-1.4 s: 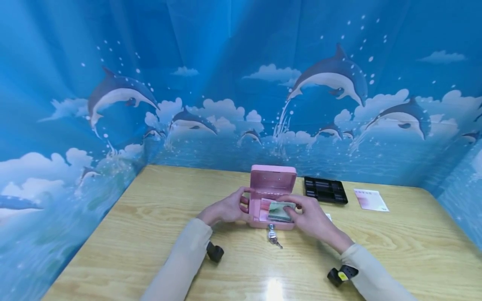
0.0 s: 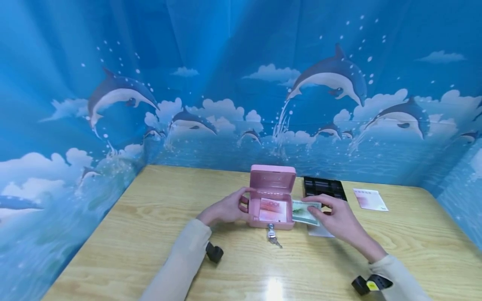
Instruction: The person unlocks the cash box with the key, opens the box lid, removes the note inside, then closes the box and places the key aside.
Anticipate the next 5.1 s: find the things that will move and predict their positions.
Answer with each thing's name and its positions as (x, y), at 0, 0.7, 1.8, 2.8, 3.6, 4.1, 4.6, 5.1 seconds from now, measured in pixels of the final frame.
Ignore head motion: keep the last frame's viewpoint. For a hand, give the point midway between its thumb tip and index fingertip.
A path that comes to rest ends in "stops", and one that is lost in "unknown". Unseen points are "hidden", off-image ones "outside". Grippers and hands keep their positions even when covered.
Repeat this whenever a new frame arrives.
green folded banknote: (306, 212) (322, 216) (350, 224) stops
right hand: (305, 205) (322, 207) (347, 216) (347, 223) (340, 213) (316, 209) (297, 209) (287, 207)

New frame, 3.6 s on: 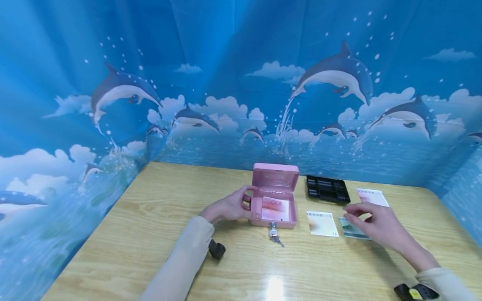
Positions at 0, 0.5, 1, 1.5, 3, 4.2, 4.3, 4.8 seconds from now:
right hand: (343, 213) (319, 208) (299, 208) (289, 206) (277, 206) stops

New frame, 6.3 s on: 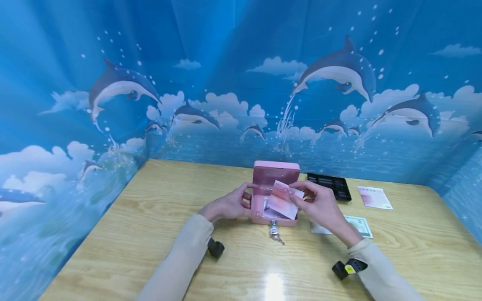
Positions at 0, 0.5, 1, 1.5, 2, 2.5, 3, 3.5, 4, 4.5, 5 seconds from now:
pink-red folded banknote: (285, 200) (291, 202) (301, 203) (311, 205) (323, 209) (334, 212) (350, 214) (370, 218) (382, 221) (390, 224) (395, 227)
right hand: (290, 192) (296, 195) (306, 195) (317, 196) (328, 199) (340, 201) (357, 203) (375, 206) (385, 209) (391, 211) (394, 213)

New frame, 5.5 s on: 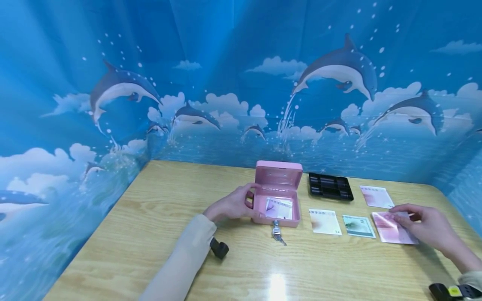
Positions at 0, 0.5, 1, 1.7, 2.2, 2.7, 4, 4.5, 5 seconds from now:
right hand: (392, 215) (390, 219) (390, 218) (393, 214) (378, 206) (359, 202) (299, 202) (283, 203) (279, 203)

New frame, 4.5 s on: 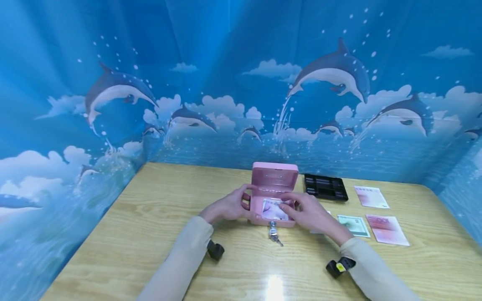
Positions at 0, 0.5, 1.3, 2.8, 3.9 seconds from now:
purple folded banknote: (275, 209) (274, 209) (276, 211) (306, 215) (323, 249)
right hand: (279, 203) (276, 204) (278, 209) (311, 207) (322, 240)

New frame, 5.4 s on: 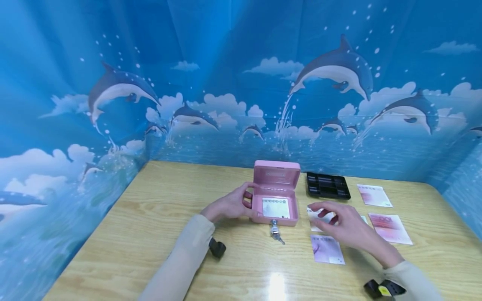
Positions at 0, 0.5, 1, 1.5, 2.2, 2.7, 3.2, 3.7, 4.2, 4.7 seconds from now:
pale green-white folded banknote: (276, 207) (276, 207) (276, 207) (276, 207) (276, 207) (278, 205) (278, 199) (282, 199) (287, 198) (297, 200)
mauve and white folded banknote: hidden hidden hidden hidden hidden hidden (281, 186) (283, 186) (273, 196) (277, 197)
right hand: (310, 216) (298, 207) (282, 203) (278, 204) (279, 204) (283, 201) (286, 200) (289, 199) (293, 194) (301, 192)

